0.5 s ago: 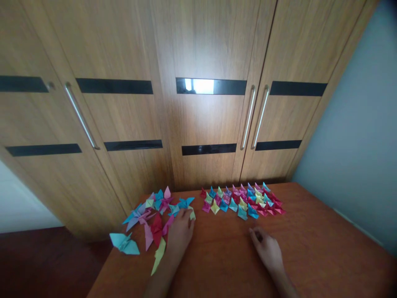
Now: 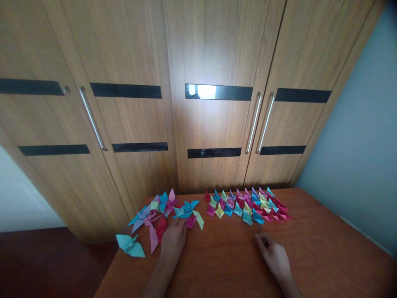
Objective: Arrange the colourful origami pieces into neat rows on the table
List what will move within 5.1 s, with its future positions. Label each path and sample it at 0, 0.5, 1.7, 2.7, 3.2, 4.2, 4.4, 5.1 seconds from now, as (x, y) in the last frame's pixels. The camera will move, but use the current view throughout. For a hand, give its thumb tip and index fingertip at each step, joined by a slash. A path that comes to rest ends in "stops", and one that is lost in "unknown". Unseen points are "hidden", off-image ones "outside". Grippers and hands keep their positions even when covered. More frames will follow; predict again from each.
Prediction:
magenta origami boat: (190, 222) (224, 248) (239, 217) stops
left hand: (184, 224)/(188, 223) (214, 247)/(219, 249) (239, 220)/(240, 224) (234, 222)/(238, 222) (235, 226)/(242, 226) (156, 228)/(157, 220) (157, 236)/(159, 230) (183, 212)/(183, 207)
right hand: (257, 236)/(258, 244) (237, 247)/(234, 249) (250, 239)/(246, 241) (249, 237)/(245, 240) (249, 237)/(245, 241) (249, 241)/(246, 243) stops

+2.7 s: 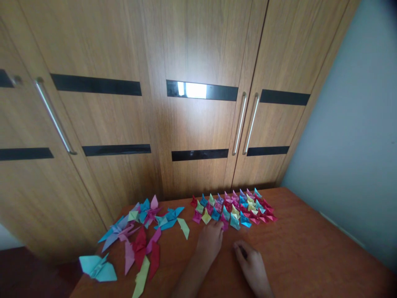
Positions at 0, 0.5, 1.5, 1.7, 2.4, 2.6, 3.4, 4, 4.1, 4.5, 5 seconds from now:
light blue origami boat: (161, 221) (161, 221) (161, 221) (161, 221) hidden hidden (178, 237) (214, 278) (214, 277) (214, 277) (216, 250)
left hand: (221, 230)/(224, 230) (222, 235)/(229, 233) (129, 246)/(132, 236) (132, 256)/(134, 247) (165, 223)/(166, 217) (166, 223)/(167, 219) (168, 245)/(179, 239) (207, 282)/(215, 281) (206, 281)/(214, 280) (206, 280)/(214, 276) (210, 258)/(214, 257)
right hand: (236, 246)/(232, 249) (236, 245)/(232, 250) (236, 250)/(233, 251) (236, 250)/(233, 252) (237, 249)/(234, 251) (237, 249)/(234, 251) (235, 253)/(231, 254) (219, 278)/(218, 278) (219, 277)/(218, 279) (223, 268)/(218, 267) (234, 254)/(229, 245)

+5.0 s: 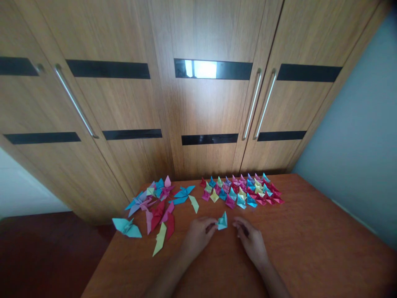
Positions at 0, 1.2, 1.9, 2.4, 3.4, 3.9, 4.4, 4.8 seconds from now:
light blue origami boat: (222, 222) (223, 202) stops
pale yellow-green origami boat: (150, 190) (150, 190) (150, 190) (150, 190) (150, 190) (153, 188) (156, 185) (159, 183)
left hand: (216, 227)/(220, 227) (223, 208)/(223, 209) (223, 208)/(225, 212) (221, 207)/(223, 210) (172, 196)/(174, 193) (156, 188)/(155, 185) unknown
right hand: (238, 226)/(234, 219) (239, 227)/(233, 223) (239, 227)/(234, 222) (239, 226)/(233, 221) (232, 220)/(231, 210) (233, 218)/(229, 215) stops

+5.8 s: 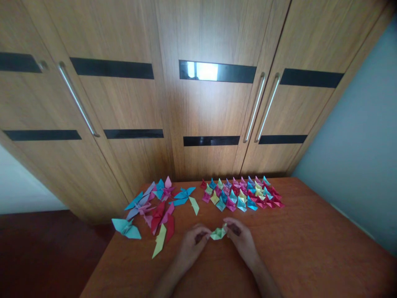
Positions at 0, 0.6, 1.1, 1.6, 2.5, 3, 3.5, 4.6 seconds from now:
pale yellow-green origami boat: (218, 233) (214, 216) (213, 205) stops
left hand: (211, 235)/(213, 237) (211, 224)/(216, 224) (212, 213)/(213, 216) (213, 212)/(215, 213) (213, 215)/(217, 214) (196, 252)/(202, 256) (154, 242)/(157, 236) (158, 251)/(158, 251)
right hand: (225, 228)/(224, 222) (230, 224)/(228, 217) (230, 225)/(226, 220) (230, 225)/(226, 220) (229, 225)/(226, 221) (218, 232)/(214, 234) (211, 237)/(207, 242) (211, 237)/(207, 241)

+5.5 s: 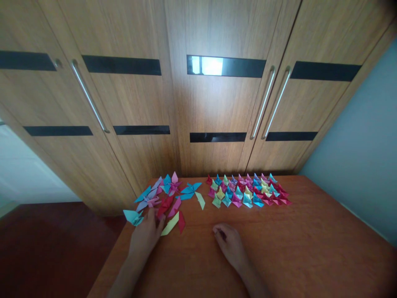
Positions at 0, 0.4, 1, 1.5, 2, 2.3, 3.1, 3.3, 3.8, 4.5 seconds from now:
red origami crane: (166, 205) (168, 203) (178, 203) (216, 227) (215, 232) (216, 236) (214, 224) (216, 226) (225, 217) (224, 212)
left hand: (162, 216)/(157, 214) (162, 212)/(159, 210) (168, 209)/(169, 212) (208, 226)/(206, 231) (212, 231)/(212, 234) (209, 233)/(210, 239) (208, 224)/(207, 232) stops
right hand: (217, 230)/(213, 234) (217, 229)/(213, 234) (217, 228)/(214, 232) (224, 225)/(222, 223) (219, 232)/(219, 236) (224, 232)/(224, 240) (237, 222)/(234, 227) (220, 236)/(219, 236) (230, 223)/(230, 228) (228, 216)/(230, 220)

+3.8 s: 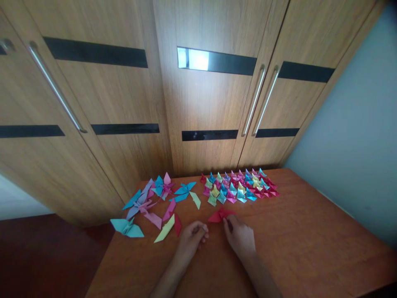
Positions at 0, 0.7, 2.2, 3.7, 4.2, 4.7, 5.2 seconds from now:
blue origami crane: (185, 189) (185, 189) (185, 189) (217, 227) (218, 225) (209, 237) (211, 243)
left hand: (207, 226)/(207, 233) (207, 226)/(207, 233) (180, 193)/(180, 196) (205, 234)/(206, 237) (203, 234)/(201, 239) (205, 234)/(205, 236) (208, 241)/(208, 242)
right hand: (227, 220)/(227, 225) (225, 213)/(226, 218) (224, 224)/(226, 233) (217, 229)/(215, 222) (218, 228)/(216, 221) (214, 238)/(210, 231) (216, 239)/(213, 242)

